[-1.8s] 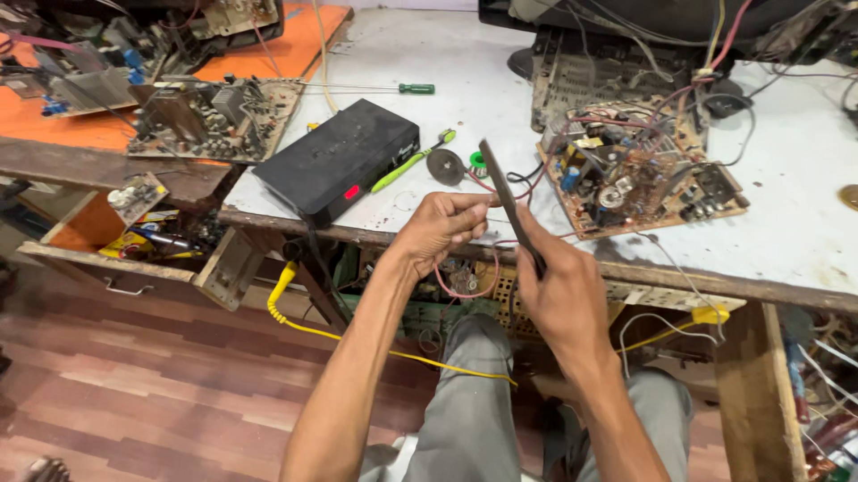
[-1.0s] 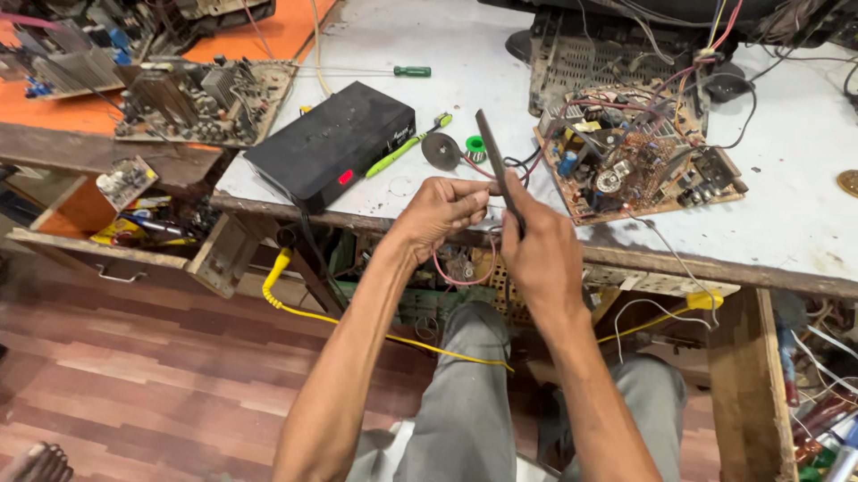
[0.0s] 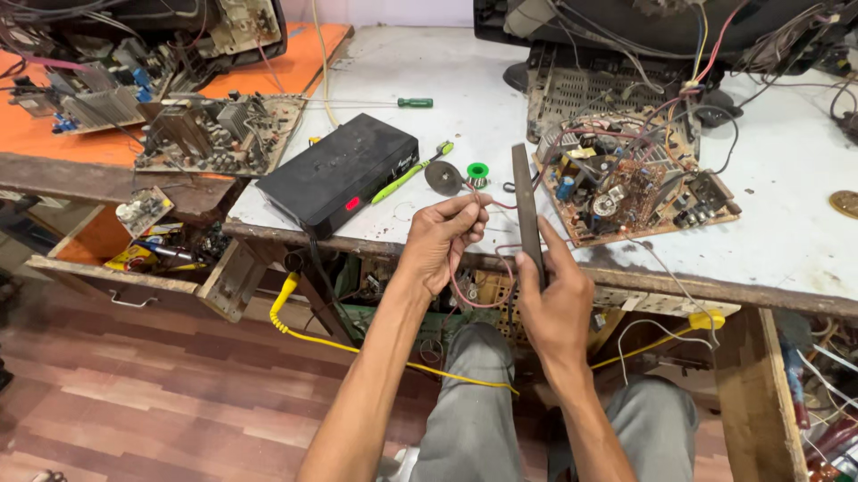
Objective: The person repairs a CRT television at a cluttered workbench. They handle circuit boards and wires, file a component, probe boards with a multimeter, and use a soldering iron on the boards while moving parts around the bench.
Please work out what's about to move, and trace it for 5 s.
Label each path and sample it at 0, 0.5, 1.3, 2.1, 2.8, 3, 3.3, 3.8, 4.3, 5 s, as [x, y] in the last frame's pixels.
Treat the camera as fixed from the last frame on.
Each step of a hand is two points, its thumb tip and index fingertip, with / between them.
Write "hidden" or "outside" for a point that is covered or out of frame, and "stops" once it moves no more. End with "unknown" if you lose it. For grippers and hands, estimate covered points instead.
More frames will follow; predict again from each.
long flat metal file: [527, 212] [562, 223] [532, 230] [537, 193] [544, 199] [528, 207] [529, 222] [540, 192] [519, 211] [534, 188]
red wire: [483, 305] [515, 319] [477, 289] [489, 291] [527, 243] [522, 257] [514, 278] [501, 312] [496, 311] [497, 328]
left hand: [476, 205]/[489, 198] [497, 199]/[515, 192] [495, 214]/[505, 202] [508, 222]/[519, 208] [507, 221]/[509, 212] [509, 222]/[511, 213] [510, 221]/[513, 208] [510, 224]/[523, 211] stops
right hand: [523, 257]/[544, 218] [555, 274]/[580, 230] [545, 282]/[552, 236] [543, 257]/[546, 207] [544, 260]/[554, 206] [542, 268]/[548, 211] [545, 282]/[552, 224] [541, 258]/[553, 204] [535, 262]/[540, 209] [540, 256]/[546, 203]

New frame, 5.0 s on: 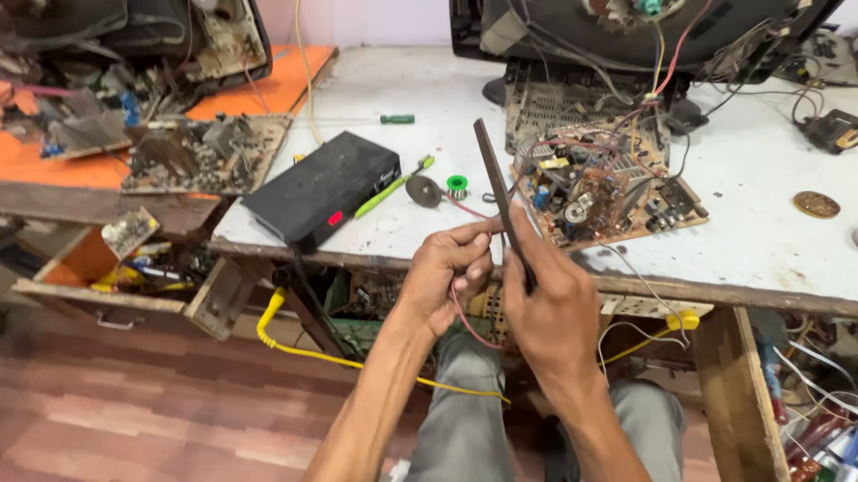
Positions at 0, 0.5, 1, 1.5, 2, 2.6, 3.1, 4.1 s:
red wire: [476, 335] [483, 339] [463, 308] [504, 309] [562, 322] [682, 294] [657, 286] [779, 86]
small circuit board with white socket: [591, 206] [591, 206] [591, 206] [591, 206] [591, 206] [591, 206] [580, 204] [507, 114]
left hand: [481, 235]/[503, 221] [491, 236]/[515, 222] [428, 218]/[433, 206] [452, 212]/[448, 176] [512, 226]/[494, 186] [568, 241]/[542, 197] [587, 218]/[574, 189] [493, 103]/[509, 91]
right hand: [510, 262]/[513, 211] [517, 274]/[521, 221] [798, 398]/[839, 378] [768, 379]/[791, 363] [639, 330]/[664, 293] [736, 277]/[750, 236] [717, 246]/[699, 219] outside

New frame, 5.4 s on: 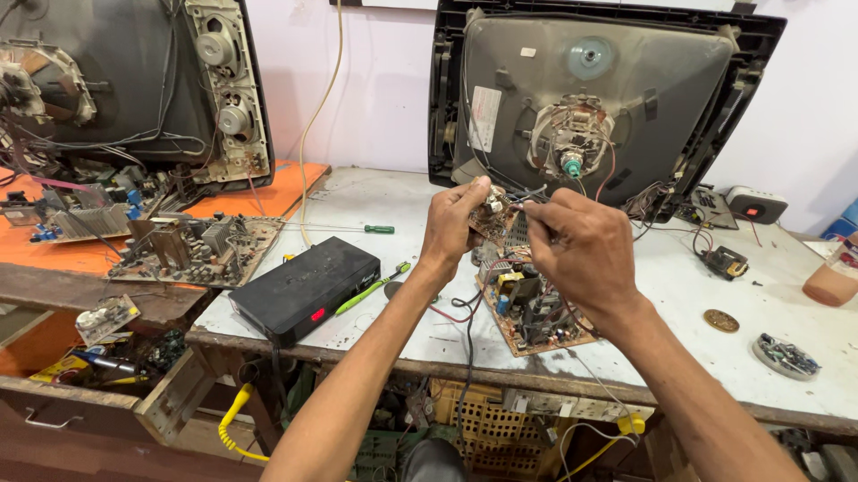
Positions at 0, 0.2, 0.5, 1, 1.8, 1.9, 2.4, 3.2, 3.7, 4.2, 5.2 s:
red wire: [579, 321] [576, 323] hidden hidden hidden hidden [573, 350] [557, 332] [547, 338] [526, 290] [493, 342]
small circuit board with white socket: [492, 212] [491, 213] [491, 215] [494, 218] [494, 224] [498, 221] [496, 224] [491, 224] [481, 231] [467, 234] [429, 302]
thin gray wire: [593, 427] [593, 427] [593, 427] [593, 427] [593, 427] [593, 427] [593, 427] [593, 427] [593, 427] [593, 427] [627, 480]
left hand: [484, 178]/[499, 203] [484, 179]/[502, 201] [483, 178]/[500, 203] [486, 178]/[495, 209] [493, 186]/[490, 225] [495, 185]/[495, 223] [494, 189]/[490, 228] [492, 193]/[485, 225] [492, 221]/[488, 227] [471, 223]/[473, 227] [425, 289]/[435, 295]
right hand: [532, 217]/[527, 210] [528, 220]/[524, 210] [524, 220]/[521, 212] [522, 220]/[518, 212] [512, 227]/[517, 224] [515, 227]/[520, 225] [514, 233]/[516, 229] [511, 231]/[512, 226] [506, 239]/[507, 236] [514, 238]/[516, 238] outside

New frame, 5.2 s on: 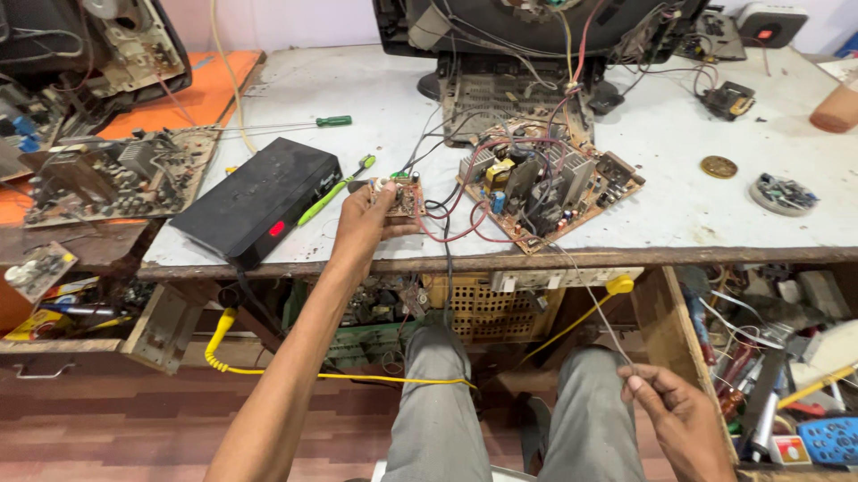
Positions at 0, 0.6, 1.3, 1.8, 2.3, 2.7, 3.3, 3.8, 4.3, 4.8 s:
small circuit board with white socket: [398, 198] [422, 218] [422, 218] [422, 218] [422, 218] [422, 218] [415, 209] [399, 105] [440, 71] [466, 50]
thin gray wire: [614, 337] [585, 333] [537, 358] [511, 358] [475, 337] [509, 325] [528, 304] [559, 229] [595, 148] [585, 110]
left hand: [391, 184]/[405, 189] [426, 289]/[437, 253] [472, 286]/[476, 254] [494, 318]/[511, 316] [458, 305]/[473, 302] [413, 248]/[399, 223] [421, 227]/[400, 183] [395, 125]/[353, 64] [414, 67]/[427, 17] [431, 42]/outside
right hand: [634, 380]/[622, 368] [624, 304]/[613, 298] [593, 337]/[578, 333] [524, 372]/[539, 337] [495, 376]/[488, 343] [517, 353]/[521, 340] [535, 316]/[542, 308] [551, 249]/[563, 239] [594, 198]/[598, 192] [596, 170]/[600, 152]

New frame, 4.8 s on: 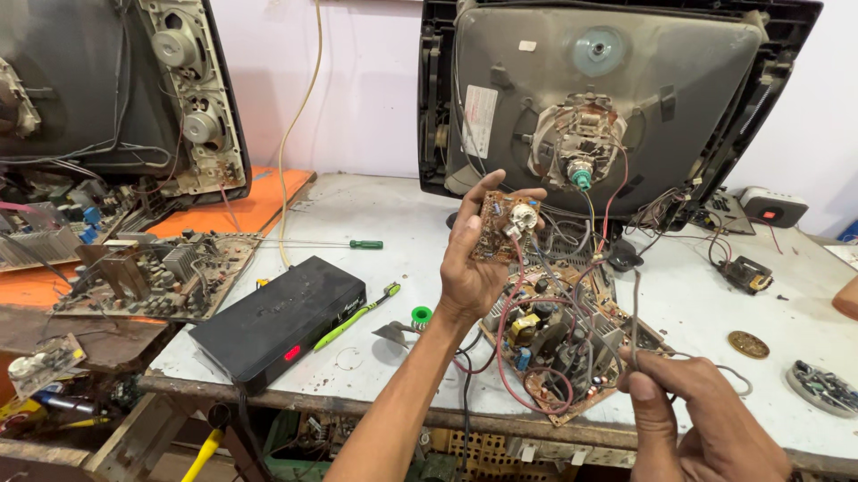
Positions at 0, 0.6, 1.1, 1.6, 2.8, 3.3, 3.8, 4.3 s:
small circuit board with white socket: [507, 225] [503, 226] [497, 227] [494, 237] [501, 250] [505, 254] [498, 280] [516, 280]
thin gray wire: [634, 321] [645, 331] [636, 335] [576, 282] [527, 262] [527, 266] [538, 276] [532, 286]
left hand: [475, 215]/[501, 172] [449, 187]/[521, 190] [444, 188]/[516, 187] [460, 209]/[497, 205] [469, 230]/[495, 226] [474, 250]/[502, 235] [516, 317]/[514, 250] [486, 299]/[518, 275]
right hand: [640, 366]/[642, 347] [643, 373]/[645, 354] [636, 377]/[640, 355] [585, 329]/[592, 307] [537, 275]/[541, 272] [537, 282]/[539, 271] [550, 291]/[541, 269] [538, 298]/[537, 281]

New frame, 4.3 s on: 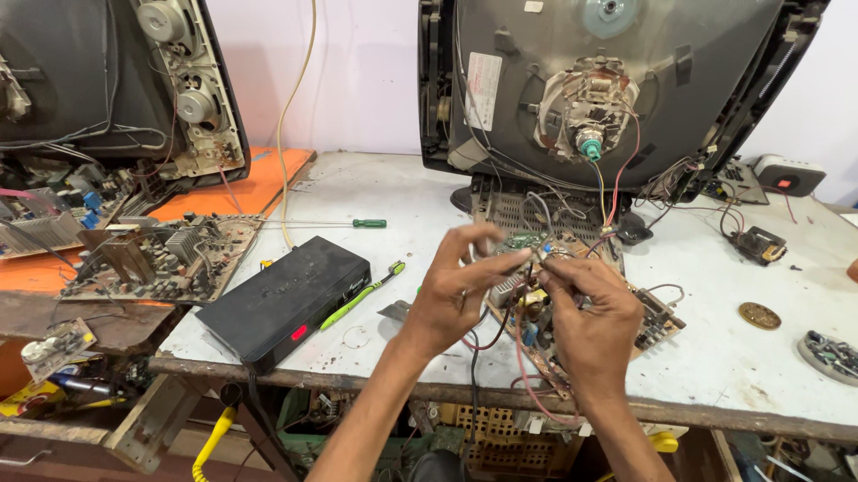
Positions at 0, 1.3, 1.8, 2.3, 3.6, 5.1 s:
small circuit board with white socket: [523, 257] [451, 295] [446, 291] [441, 241] [443, 260] [439, 269]
thin gray wire: [539, 262] [477, 295] [477, 295] [477, 295] [477, 295] hidden
green solder spool: [426, 295] [426, 295] [426, 295] [426, 295] [633, 403] hidden
left hand: [493, 277]/[525, 251] [444, 323]/[450, 312] [448, 322]/[443, 310] [447, 271]/[438, 259] [450, 286]/[441, 274] [448, 292]/[439, 282]
right hand: [545, 275]/[544, 258] [468, 344]/[477, 316] [468, 346]/[482, 313] [419, 429]/[414, 407] [639, 426]/[640, 405] [199, 461]/[189, 420]

